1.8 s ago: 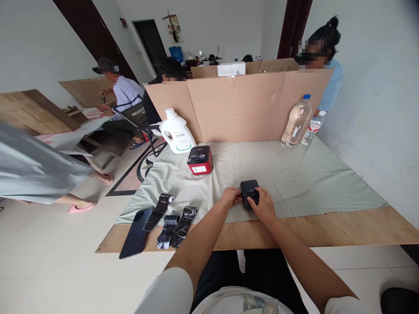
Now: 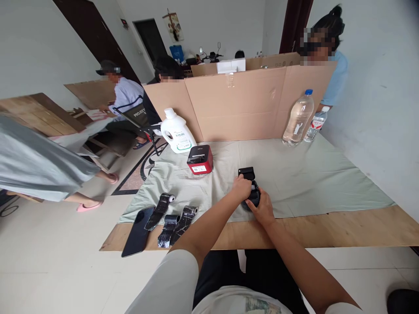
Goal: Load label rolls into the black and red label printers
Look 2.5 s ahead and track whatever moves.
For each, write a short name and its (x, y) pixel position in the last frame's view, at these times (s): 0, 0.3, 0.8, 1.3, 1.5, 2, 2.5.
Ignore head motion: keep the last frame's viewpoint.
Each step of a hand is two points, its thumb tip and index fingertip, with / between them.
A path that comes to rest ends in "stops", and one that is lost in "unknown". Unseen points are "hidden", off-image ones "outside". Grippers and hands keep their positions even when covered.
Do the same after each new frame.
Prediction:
black label roll with loose strip: (185, 222) (185, 222) (185, 222) (185, 222) (185, 222) (198, 223) (253, 195)
small white roll core: hidden hidden (252, 185) (201, 197) (181, 202) stops
left hand: (251, 189)/(250, 189) (251, 188)/(250, 186) (251, 187)/(249, 184) (182, 196)/(186, 194) (179, 201)/(186, 196) (194, 217)/(202, 213) (249, 193)/(251, 186)

